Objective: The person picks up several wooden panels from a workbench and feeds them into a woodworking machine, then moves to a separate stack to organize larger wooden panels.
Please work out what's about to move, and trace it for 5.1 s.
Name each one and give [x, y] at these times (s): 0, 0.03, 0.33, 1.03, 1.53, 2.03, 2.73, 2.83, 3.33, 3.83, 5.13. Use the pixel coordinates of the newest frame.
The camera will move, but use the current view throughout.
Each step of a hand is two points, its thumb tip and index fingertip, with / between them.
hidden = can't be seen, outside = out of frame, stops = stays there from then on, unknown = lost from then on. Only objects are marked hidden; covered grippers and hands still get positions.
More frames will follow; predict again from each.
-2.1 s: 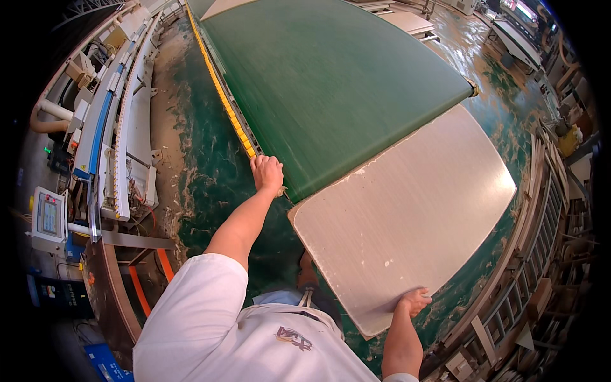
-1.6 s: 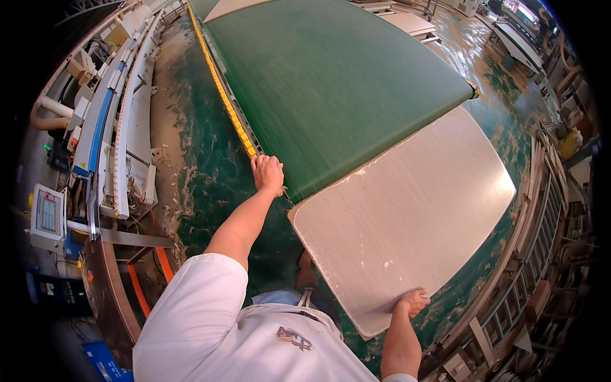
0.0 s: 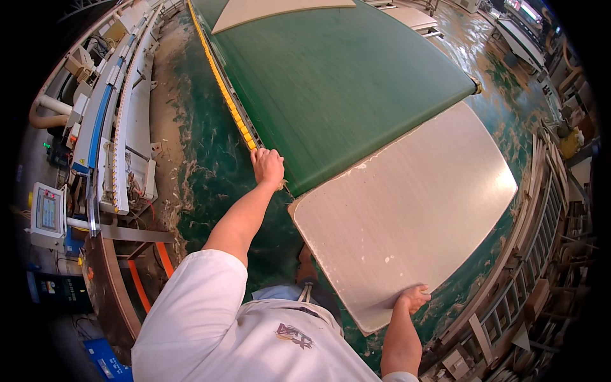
left hand: [281, 157]/[277, 158] [281, 157]/[277, 158] [281, 157]/[277, 158] [281, 156]/[277, 156] [278, 156]/[275, 158] [275, 157]/[273, 160] [276, 157]/[273, 160] [276, 157]/[274, 160] [278, 185]/[283, 189] [317, 210]/[316, 210] [396, 310]/[387, 313]

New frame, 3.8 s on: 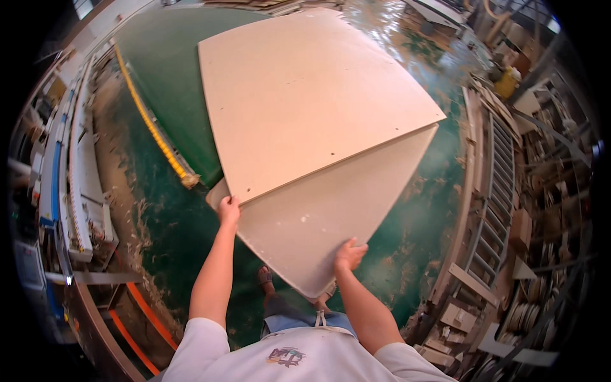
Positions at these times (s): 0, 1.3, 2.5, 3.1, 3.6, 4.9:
left hand: [236, 195]/[237, 197] [343, 273]/[338, 281] [323, 272]/[328, 272] [341, 262]/[341, 261] [295, 307]/[302, 293] outside
right hand: [355, 237]/[366, 244] [443, 215]/[436, 216] [507, 287]/[498, 288] [545, 264]/[537, 266] [563, 219]/[553, 216] [59, 162]/[79, 154]

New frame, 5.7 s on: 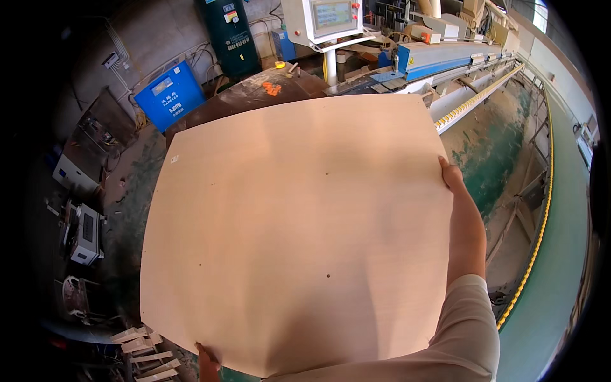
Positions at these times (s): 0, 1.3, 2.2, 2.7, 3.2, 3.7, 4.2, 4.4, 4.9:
left hand: [195, 341]/[209, 344] [258, 368]/[267, 355] outside outside outside outside outside/[331, 378] outside/[332, 379] [386, 357]/[390, 355]
right hand: [440, 156]/[447, 168] [455, 296]/[446, 291] [500, 230]/[507, 228] [503, 222]/[507, 218] [504, 220]/[509, 216] [506, 215]/[511, 211] [508, 202]/[501, 203] [498, 233]/[488, 231] [422, 334]/[413, 331]

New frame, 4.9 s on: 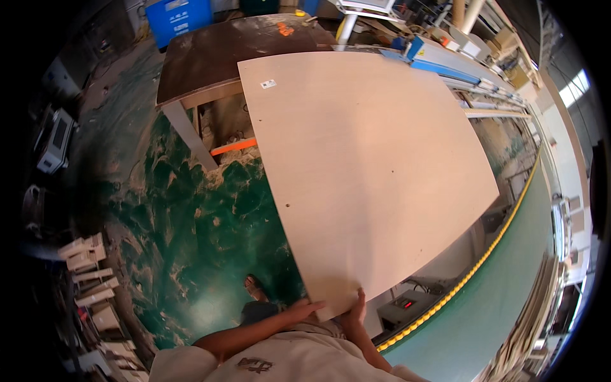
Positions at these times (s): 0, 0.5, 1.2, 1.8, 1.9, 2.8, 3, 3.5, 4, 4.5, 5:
left hand: [323, 302]/[326, 304] [315, 185]/[312, 198] [314, 88]/[320, 98] [355, 82]/[365, 87] [359, 81]/[368, 88] [332, 123]/[328, 131] [299, 150]/[291, 148] [321, 142]/[313, 139] [393, 149]/[394, 164] [409, 217]/[417, 215] [294, 163]/[283, 161]
right hand: [363, 289]/[353, 285] [379, 280]/[372, 284] [413, 273]/[407, 282] [444, 251]/[434, 261] [447, 248]/[438, 257] [407, 225]/[403, 233] [407, 214]/[403, 221] [407, 197]/[413, 201] [398, 138]/[403, 138] [413, 222]/[405, 208] [394, 331]/[404, 343]

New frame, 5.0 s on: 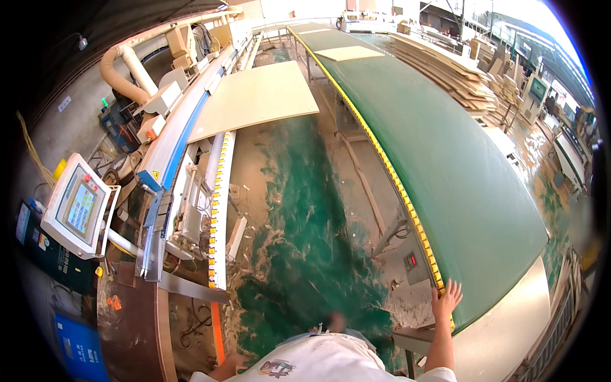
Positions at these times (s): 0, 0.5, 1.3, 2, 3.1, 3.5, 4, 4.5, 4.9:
left hand: [250, 351]/[246, 357] [283, 332]/[278, 331] [284, 329]/[282, 326] [277, 342]/[277, 342] [279, 339]/[279, 340] [278, 342]/[277, 340] [280, 341]/[279, 341] stops
right hand: [437, 290]/[452, 280] [438, 297]/[451, 290] [434, 295]/[445, 293] [435, 297]/[445, 298] stops

